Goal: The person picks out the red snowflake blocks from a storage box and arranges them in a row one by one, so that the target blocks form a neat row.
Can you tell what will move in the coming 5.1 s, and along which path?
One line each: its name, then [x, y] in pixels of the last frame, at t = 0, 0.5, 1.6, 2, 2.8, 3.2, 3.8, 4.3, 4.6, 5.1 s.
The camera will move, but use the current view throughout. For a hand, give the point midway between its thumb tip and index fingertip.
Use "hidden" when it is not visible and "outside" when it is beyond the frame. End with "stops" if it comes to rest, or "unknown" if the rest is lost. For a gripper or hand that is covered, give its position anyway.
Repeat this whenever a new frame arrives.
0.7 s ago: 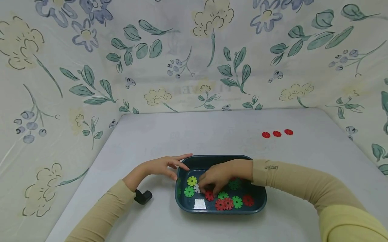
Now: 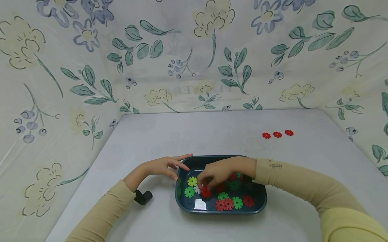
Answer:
red snowflake block: [206, 192] [210, 173] [250, 129] [255, 129] [254, 136] stops
right hand: [201, 191] [206, 170] [247, 127] [254, 127] [252, 134] [250, 137] [251, 135] [261, 116] [267, 116] [270, 135]

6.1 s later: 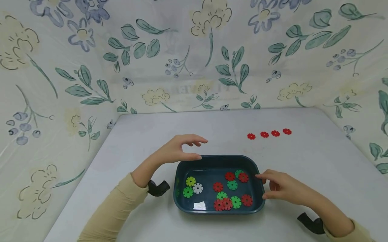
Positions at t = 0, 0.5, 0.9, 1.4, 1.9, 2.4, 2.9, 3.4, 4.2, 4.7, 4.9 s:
red snowflake block: [219, 205] [219, 205] [219, 205] [218, 204] [214, 205] [219, 195] [220, 194] [225, 186] [228, 151] [228, 124] [224, 121]
red snowflake block: [227, 204] [227, 204] [227, 204] [227, 204] [223, 201] [228, 193] stops
left hand: [200, 150] [222, 171] [221, 190] [216, 204] [213, 202] [219, 191] [216, 193] [220, 187] [226, 150] [225, 125] [222, 121]

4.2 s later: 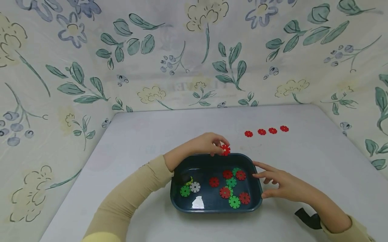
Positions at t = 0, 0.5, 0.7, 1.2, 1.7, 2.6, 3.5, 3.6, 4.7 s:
red snowflake block: [225, 150] [225, 123] [221, 119] [226, 125] [226, 137] [232, 139] stops
left hand: [223, 149] [222, 123] [219, 119] [223, 125] [221, 135] [224, 139] [223, 139] [219, 144] [178, 178]

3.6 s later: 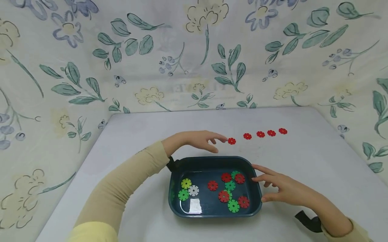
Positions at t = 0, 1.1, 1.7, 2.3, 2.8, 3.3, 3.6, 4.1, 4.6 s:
red snowflake block: [213, 186] [213, 186] [213, 186] [212, 185] [209, 184] [206, 183] [205, 166] [213, 135] [215, 138]
left hand: [219, 146] [177, 182] stops
right hand: [251, 190] [252, 190] [237, 179] [203, 188] [204, 188] [202, 188] [197, 172] [207, 139] [208, 141]

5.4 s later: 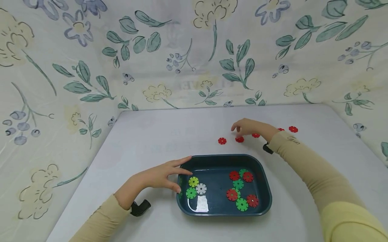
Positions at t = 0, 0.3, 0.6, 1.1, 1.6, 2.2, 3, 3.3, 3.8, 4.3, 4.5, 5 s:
right hand: [229, 135] [235, 140] [235, 138] [224, 135] [217, 140] [236, 119] [269, 147] [259, 180] [258, 188] stops

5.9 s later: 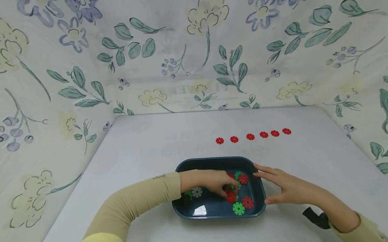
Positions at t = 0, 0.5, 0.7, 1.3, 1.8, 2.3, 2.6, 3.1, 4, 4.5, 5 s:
red snowflake block: [230, 197] [233, 177] [230, 155] [207, 129] [200, 140] [204, 143] stops
left hand: [228, 197] [229, 177] [227, 156] [204, 130] [197, 140] [200, 143] [202, 143] [201, 142] [194, 131] [213, 142] [235, 181]

